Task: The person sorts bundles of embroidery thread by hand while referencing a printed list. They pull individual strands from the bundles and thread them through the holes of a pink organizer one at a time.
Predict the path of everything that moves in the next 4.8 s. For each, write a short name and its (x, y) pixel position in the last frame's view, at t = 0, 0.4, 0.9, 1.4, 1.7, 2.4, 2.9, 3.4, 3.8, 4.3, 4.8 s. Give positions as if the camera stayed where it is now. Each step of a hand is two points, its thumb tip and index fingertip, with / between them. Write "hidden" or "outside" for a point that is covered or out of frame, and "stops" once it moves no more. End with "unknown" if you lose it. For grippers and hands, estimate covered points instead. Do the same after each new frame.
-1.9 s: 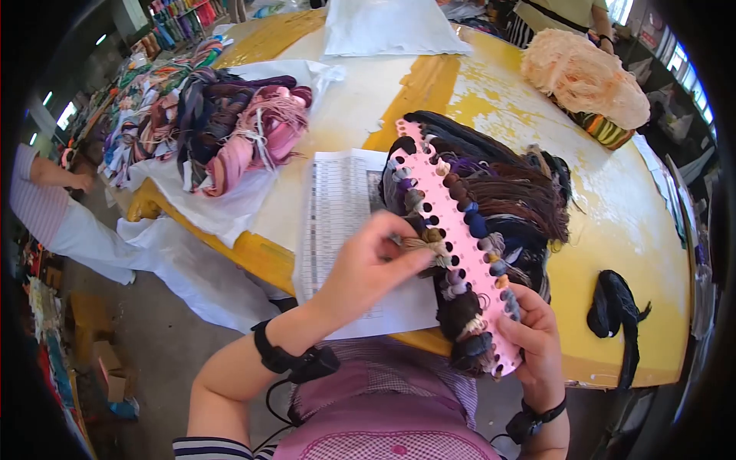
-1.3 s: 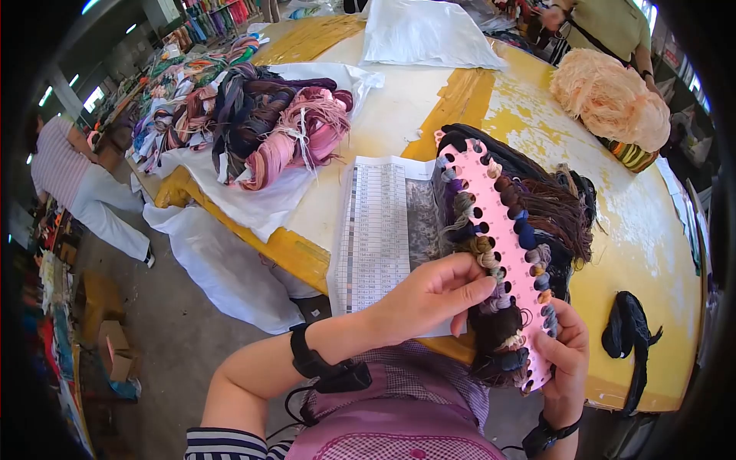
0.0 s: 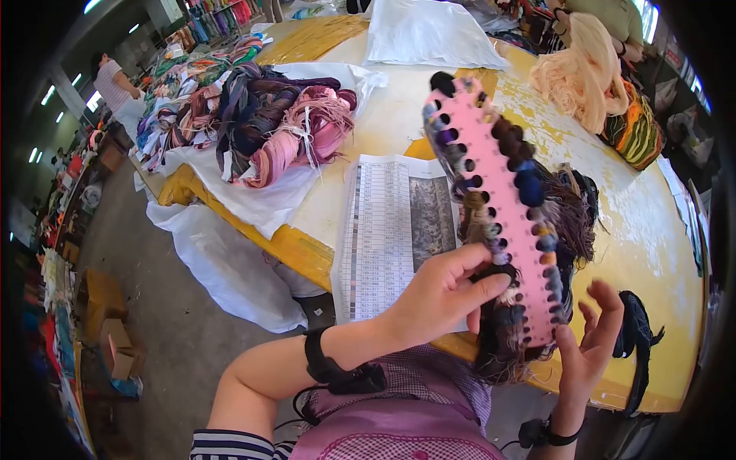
pink thread organizer loaded with threads: (501, 213) (501, 230) (506, 241) (510, 233) (508, 231) (502, 229) (499, 230) (503, 233) (503, 232) stops
left hand: (505, 284)/(507, 278) (492, 277)/(497, 272) (495, 277)/(495, 269) (475, 274)/(482, 250) (489, 297)/(494, 294) (490, 290)/(491, 299) (483, 293)/(467, 297) (479, 303)/(484, 300) (495, 298)/(498, 302) (482, 285)/(482, 305) (498, 311)/(503, 300)
right hand: (557, 328)/(593, 286) (528, 346)/(548, 314) (537, 319)/(534, 299) (545, 314)/(544, 291) (539, 318)/(539, 292) (529, 318)/(528, 295) (525, 319)/(521, 295) (528, 314)/(522, 292) (532, 319)/(528, 295) (535, 316)/(530, 293) (530, 309)/(524, 288)

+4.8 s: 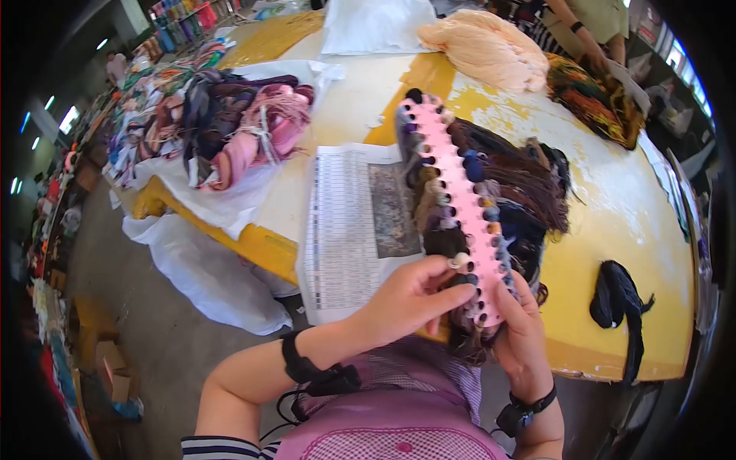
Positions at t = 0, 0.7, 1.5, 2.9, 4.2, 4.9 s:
pink thread organizer loaded with threads: (460, 205) (470, 198) (477, 204) (474, 206) (495, 243) (608, 53)
printed color list sheet: (363, 228) (363, 228) (363, 228) (363, 228) (363, 228) (352, 208)
left hand: (465, 291)/(471, 279) (457, 269)/(457, 256) (478, 296)/(476, 293) (473, 322)/(477, 303) (480, 308)/(486, 307) (344, 290)/(349, 256)
right hand: (502, 286)/(493, 265) (508, 268)/(495, 249) (521, 279)/(507, 259) (508, 271)/(494, 252) (551, 264)/(541, 236) unknown

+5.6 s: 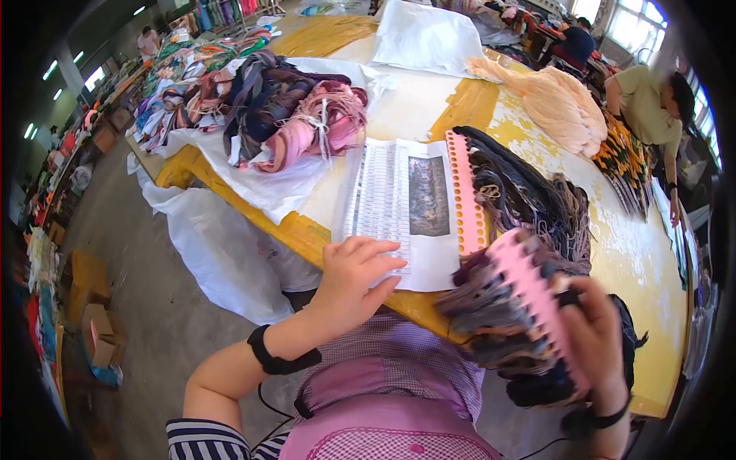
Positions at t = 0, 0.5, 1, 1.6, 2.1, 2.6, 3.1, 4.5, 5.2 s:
pink thread organizer loaded with threads: (535, 310) (508, 325) (492, 318) (632, 265) (507, 296) (494, 304) (496, 300) stops
left hand: (392, 279)/(401, 252) (438, 280)/(449, 286) (443, 277)/(451, 282) (412, 294)/(422, 259) (414, 278)/(422, 250) (437, 262)/(443, 261) (422, 264)/(433, 265) (453, 300)/(459, 278) (443, 288)/(449, 269)
right hand: (568, 309)/(568, 286) (529, 326)/(529, 305) (532, 350)/(543, 319) (633, 343)/(645, 326) (543, 341)/(547, 334) (523, 343)/(526, 337) (524, 339)/(525, 335) (529, 343)/(529, 334) (529, 337)/(528, 332)

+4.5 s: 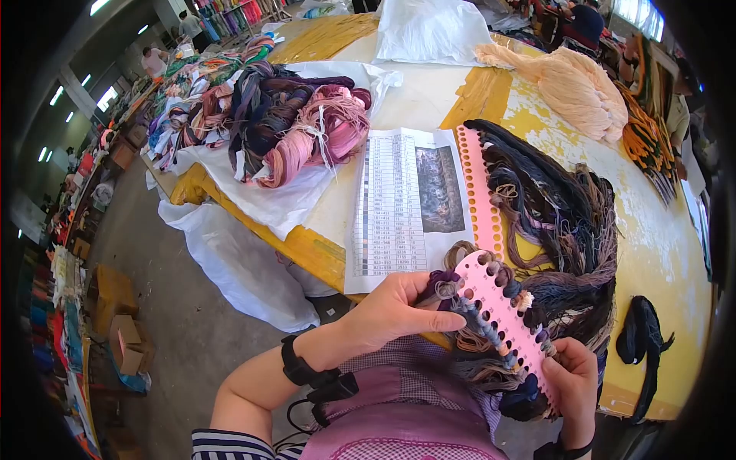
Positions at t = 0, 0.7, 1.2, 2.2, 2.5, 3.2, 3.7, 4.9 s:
left hand: (457, 322)/(466, 296) (448, 308)/(456, 285) (455, 300)/(459, 295) (450, 290)/(457, 278) (450, 289)/(456, 282) (466, 312)/(471, 294) stops

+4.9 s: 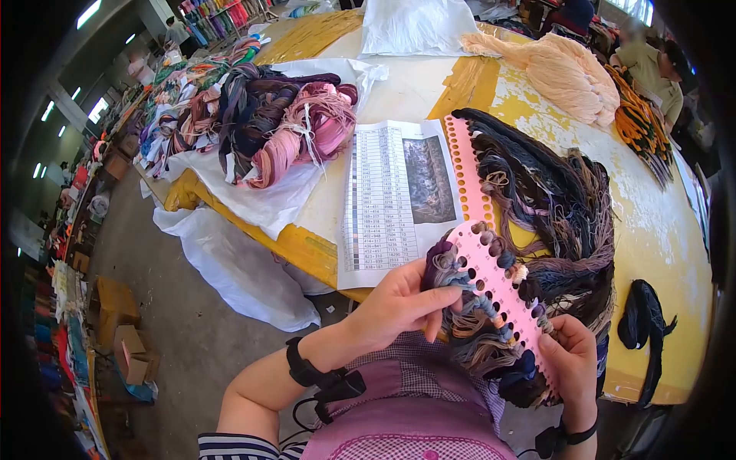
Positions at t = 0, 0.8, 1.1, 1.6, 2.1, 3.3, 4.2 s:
left hand: (457, 299)/(461, 287) (468, 311)/(473, 294) (468, 309)/(471, 300) (478, 308)/(479, 298) (478, 308)/(483, 298) (461, 274)/(457, 255) (483, 306)/(481, 309)
right hand: (541, 338)/(543, 331) (540, 336)/(541, 330) (541, 334)/(543, 326) (548, 329)/(551, 321) (542, 326)/(544, 321) (549, 355)/(551, 318) (539, 355)/(542, 317)

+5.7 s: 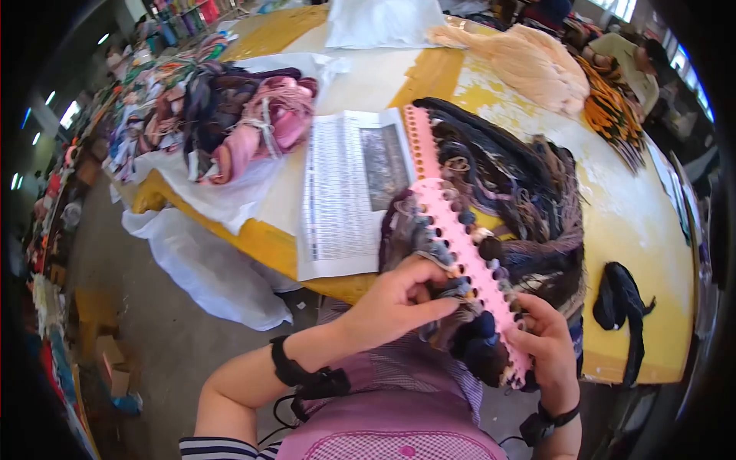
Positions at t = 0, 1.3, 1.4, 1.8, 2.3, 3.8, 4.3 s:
left hand: (450, 305)/(452, 285) (453, 301)/(456, 286) (452, 300)/(453, 288) (448, 302)/(453, 289) (454, 302)/(462, 292) (436, 304)/(445, 302) (442, 309)/(445, 297)

